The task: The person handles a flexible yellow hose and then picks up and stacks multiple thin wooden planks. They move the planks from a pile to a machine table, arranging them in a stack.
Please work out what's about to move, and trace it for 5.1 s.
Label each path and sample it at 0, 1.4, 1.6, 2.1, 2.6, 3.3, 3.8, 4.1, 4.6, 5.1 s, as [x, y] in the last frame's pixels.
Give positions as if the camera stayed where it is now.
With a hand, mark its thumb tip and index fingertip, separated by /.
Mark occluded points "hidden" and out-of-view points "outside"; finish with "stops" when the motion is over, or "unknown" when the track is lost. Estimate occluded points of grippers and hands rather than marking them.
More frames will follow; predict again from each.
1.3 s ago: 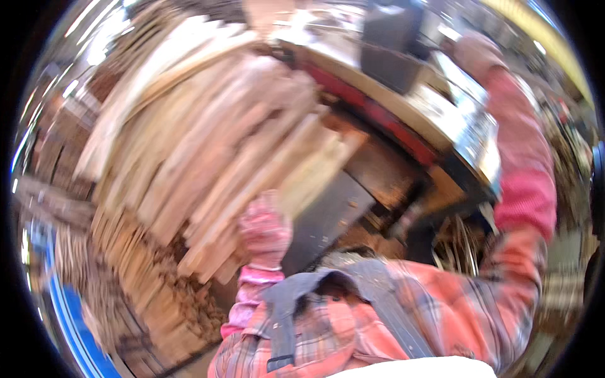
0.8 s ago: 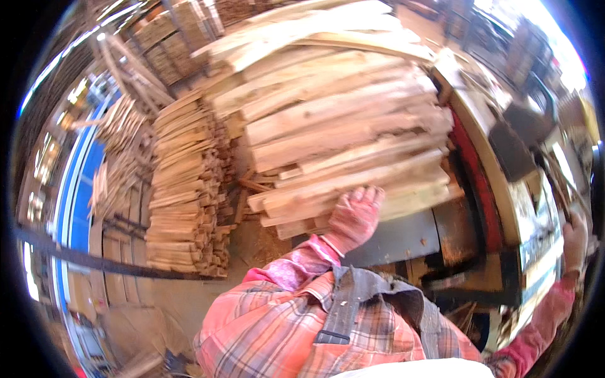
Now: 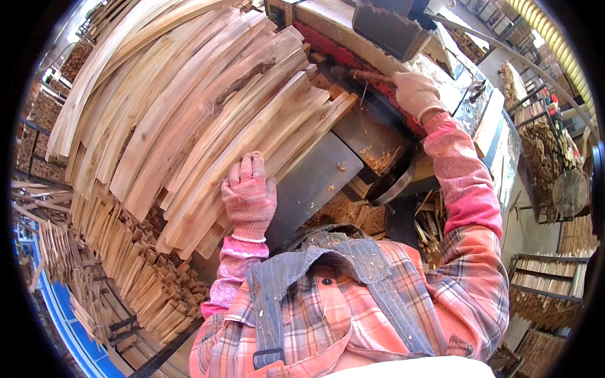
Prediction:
thin wooden plank: [241, 151] [241, 151] [241, 151] [241, 151] [241, 151] [241, 151] [241, 151] [222, 168] [224, 182] [289, 194]
left hand: [269, 181]/[256, 154] [207, 252]/[191, 240] [199, 244]/[183, 232] [191, 240]/[174, 230] [198, 255]/[179, 252] [206, 275]/[186, 280] [191, 269]/[175, 267] [181, 257]/[160, 253] [184, 270]/[167, 261] [243, 276]/[232, 270]
right hand: [407, 89]/[405, 85] outside [287, 12]/[282, 5] [266, 19]/[268, 20] [280, 10]/[287, 6] [271, 16]/[274, 12] [337, 91]/[343, 73] [314, 79]/[318, 65] [326, 77]/[328, 73] [348, 138]/[346, 122]

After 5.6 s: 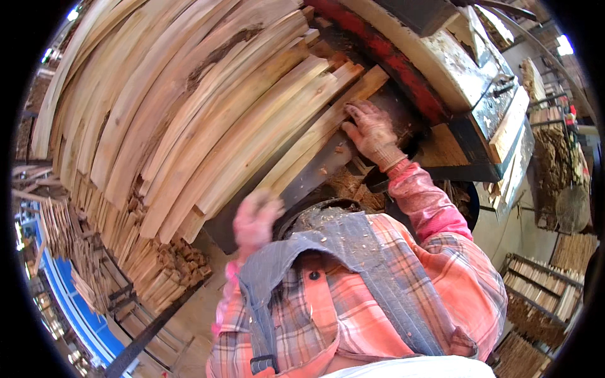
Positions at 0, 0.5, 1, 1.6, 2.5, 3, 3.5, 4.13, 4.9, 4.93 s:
thin wooden plank: [274, 146] [274, 146] [274, 146] [277, 150] [334, 136] [350, 127] [350, 127] hidden hidden hidden
thin wooden plank: [267, 138] [267, 138] [267, 138] [267, 138] [267, 138] [257, 143] [300, 154] [390, 89] stops
thin wooden plank: [238, 140] [238, 140] [238, 140] [238, 140] [238, 140] [238, 140] [238, 140] [238, 140] [253, 163] [260, 165]
left hand: [276, 206]/[270, 194] [270, 211]/[249, 191] [303, 193]/[289, 172] [216, 227]/[212, 217] [303, 194]/[285, 178] [211, 219]/[203, 208] [277, 212]/[271, 202] [179, 244]/[156, 240] [185, 271]/[169, 258] [186, 279]/[171, 264]
right hand: [345, 129]/[348, 109] [349, 123]/[354, 105] [355, 88]/[361, 67] [359, 80]/[363, 66] [359, 100]/[363, 79] [325, 87]/[331, 70] [328, 131]/[328, 111] [355, 85]/[357, 67] [329, 78]/[343, 61] [335, 83]/[349, 64]

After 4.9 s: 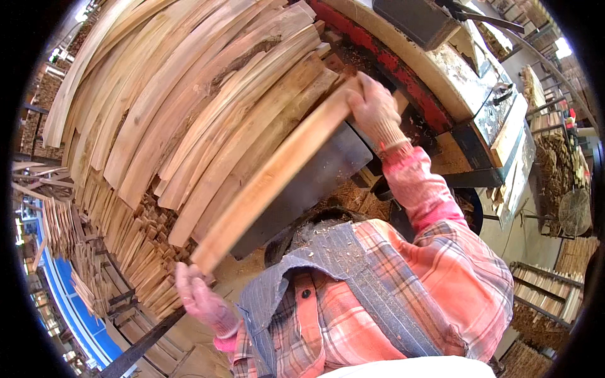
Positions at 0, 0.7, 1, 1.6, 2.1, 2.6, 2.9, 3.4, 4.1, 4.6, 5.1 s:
thin wooden plank: [276, 170] [335, 145] [389, 102] [389, 102] [389, 102] hidden hidden hidden hidden hidden hidden
thin wooden plank: [260, 149] [260, 149] [259, 159] [294, 189] [331, 151] [356, 144] [356, 144] [356, 144] hidden hidden hidden
thin wooden plank: hidden [286, 142] [286, 142] [286, 142] [286, 142] [280, 159] [293, 160] [332, 139] [345, 136] [345, 136] hidden
thin wooden plank: [241, 142] [241, 142] [241, 142] [241, 142] [241, 142] [241, 142] [241, 142] [241, 142] [231, 184] [272, 186] [311, 161]
left hand: [195, 280]/[181, 265] [304, 217]/[297, 195] [222, 241]/[194, 229] [245, 252]/[240, 241] [306, 207]/[300, 185] [230, 229]/[217, 221] [236, 241]/[229, 233] [293, 204]/[288, 197] [198, 246]/[187, 238] [225, 249]/[217, 242] [264, 221]/[253, 206]
right hand: [348, 95]/[360, 77] [353, 115]/[356, 96] [336, 80]/[340, 62] [342, 110]/[348, 90] [351, 118]/[355, 101] [352, 79]/[363, 71] [365, 99]/[365, 86] [363, 110]/[370, 96] [320, 67]/[326, 53] [344, 97]/[350, 80] [353, 111]/[356, 96]

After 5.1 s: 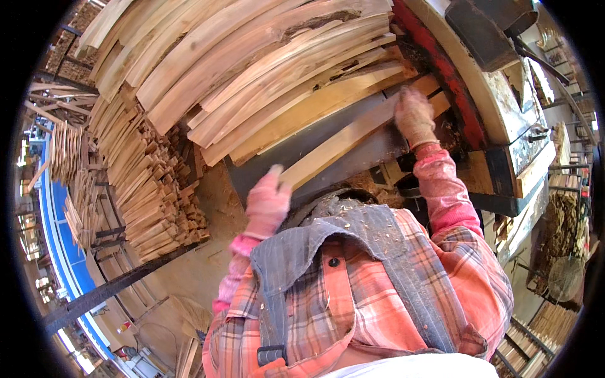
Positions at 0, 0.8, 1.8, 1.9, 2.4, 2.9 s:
thin wooden plank: [352, 136] [434, 111] [434, 111] [434, 111] hidden hidden
thin wooden plank: [314, 109] [318, 119] [416, 98] [416, 98] hidden hidden
thin wooden plank: hidden hidden [326, 109] [323, 111] [372, 118] [383, 122]
left hand: [287, 184]/[278, 167] [232, 177]/[231, 171] [280, 168]/[262, 152] [271, 164]/[252, 150] [326, 167]/[321, 135] [215, 134]/[190, 94]
right hand: [397, 103]/[404, 91] [399, 70]/[408, 65] [364, 100]/[364, 87] [345, 106]/[347, 91] [387, 103]/[389, 88] [396, 104]/[398, 90]

